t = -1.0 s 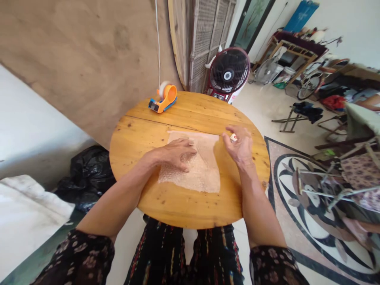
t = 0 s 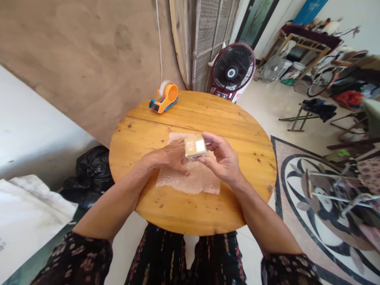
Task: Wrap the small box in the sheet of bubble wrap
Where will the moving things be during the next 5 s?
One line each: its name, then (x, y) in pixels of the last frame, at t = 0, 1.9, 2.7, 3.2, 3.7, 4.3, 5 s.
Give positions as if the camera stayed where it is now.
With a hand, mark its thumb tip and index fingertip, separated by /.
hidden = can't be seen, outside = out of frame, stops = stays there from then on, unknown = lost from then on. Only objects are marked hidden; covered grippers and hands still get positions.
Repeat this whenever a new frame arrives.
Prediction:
small white box with red print: (195, 147) (194, 154) stops
pinkish bubble wrap sheet: (189, 167) (190, 166) (185, 157) (184, 152) (191, 151) stops
left hand: (189, 171)/(199, 155) (191, 163)/(202, 144) (190, 162)/(196, 153) (193, 144)/(202, 153) (193, 148)/(198, 149) (192, 150)/(188, 153) (189, 148)/(188, 152)
right hand: (199, 158)/(201, 133) (200, 161)/(196, 150) (199, 180)/(197, 183) (198, 156)/(195, 158) (198, 152)/(198, 154) (201, 151)/(204, 154) (201, 148)/(203, 151)

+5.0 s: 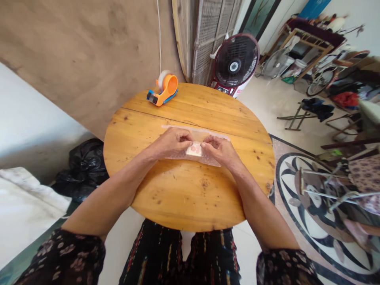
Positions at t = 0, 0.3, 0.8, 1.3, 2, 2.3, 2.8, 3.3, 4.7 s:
pinkish bubble wrap sheet: (194, 146) (193, 145) (191, 144) (190, 145) (195, 142) (195, 141) (195, 142) (194, 140) (199, 139)
left hand: (189, 143)/(188, 147) (190, 143)/(189, 147) (190, 143)/(190, 148) (180, 143)/(171, 143) (183, 142)/(177, 134) (184, 141)/(181, 139) (185, 141)/(179, 138) (185, 139)/(181, 139) (191, 146)/(197, 144)
right hand: (202, 144)/(203, 147) (204, 145)/(202, 147) (195, 151)/(190, 150) (191, 157)/(192, 149) (194, 153)/(197, 148) (194, 153)/(197, 148) (195, 152)/(196, 144) (195, 152)/(194, 146) (193, 156)/(196, 133)

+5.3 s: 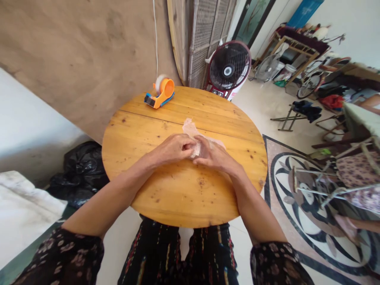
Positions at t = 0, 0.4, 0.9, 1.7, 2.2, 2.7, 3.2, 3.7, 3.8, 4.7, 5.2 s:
pinkish bubble wrap sheet: (197, 140) (200, 146) (200, 147) (195, 141) (195, 142) (195, 143) (198, 148) stops
left hand: (191, 150)/(190, 154) (191, 153)/(189, 155) (186, 153)/(186, 156) (191, 154)/(191, 147) (187, 148)/(187, 148) (183, 154)/(193, 155) (185, 150)/(194, 156) (187, 152)/(196, 155) stops
right hand: (194, 162)/(194, 136) (207, 153)/(204, 147) (209, 153)/(208, 149) (193, 156)/(198, 140) (194, 158)/(195, 144) (192, 158)/(196, 148) (208, 151)/(206, 146) (209, 158)/(210, 154) (210, 156)/(213, 153) (210, 149)/(214, 144) (211, 150)/(213, 155)

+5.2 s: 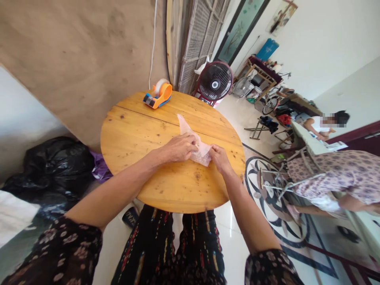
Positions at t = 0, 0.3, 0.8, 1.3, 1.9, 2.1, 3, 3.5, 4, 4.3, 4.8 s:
pinkish bubble wrap sheet: (198, 146) (197, 145) (197, 144) (195, 138) (194, 136) (192, 134) (191, 133) (194, 136) (193, 135) (193, 134) (191, 136)
left hand: (189, 150)/(195, 153) (189, 150)/(194, 153) (190, 150)/(196, 152) (193, 151)/(197, 154) (189, 150)/(200, 142) (189, 150)/(205, 134) (188, 149)/(205, 136) (187, 143)/(194, 145) (198, 149)/(189, 150) (197, 148)/(191, 147) (190, 150)/(189, 151)
right hand: (206, 148)/(207, 153) (205, 146)/(206, 151) (200, 149)/(197, 147) (199, 144)/(201, 145) (197, 142)/(200, 137) (197, 143)/(201, 136) (197, 144)/(198, 131) (200, 148)/(202, 128) (200, 149)/(201, 127) (201, 150)/(203, 127) (207, 142)/(205, 131)

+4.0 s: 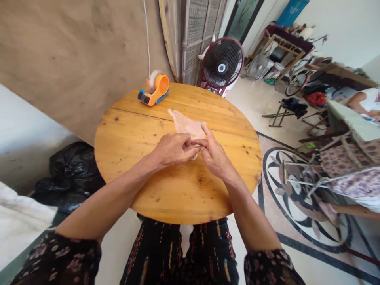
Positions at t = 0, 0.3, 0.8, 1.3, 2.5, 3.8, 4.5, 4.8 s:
pinkish bubble wrap sheet: (191, 132) (191, 131) (189, 134) (190, 132) (196, 133) (197, 134) (197, 137) (198, 138)
left hand: (197, 149)/(187, 150) (196, 148)/(190, 147) (189, 150)/(189, 151) (189, 150)/(189, 151) (188, 148)/(187, 151) stops
right hand: (200, 149)/(200, 122) (201, 150)/(201, 122) (208, 140)/(204, 127) (205, 128)/(200, 124) (204, 125)/(206, 126) (205, 126)/(207, 124) (209, 128)/(204, 130) (204, 134)/(197, 130)

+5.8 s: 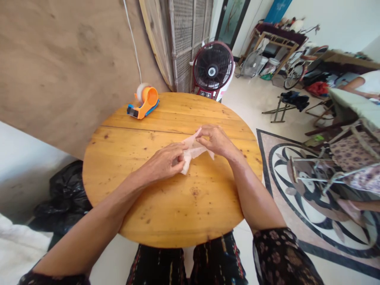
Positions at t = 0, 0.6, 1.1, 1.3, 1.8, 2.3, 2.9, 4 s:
right hand: (199, 138)/(196, 141) (201, 131)/(199, 134) (208, 124)/(209, 126) (206, 144)/(206, 141) (204, 146)/(194, 142) (200, 136)/(199, 135) (196, 137)/(201, 123) (196, 137)/(199, 130)

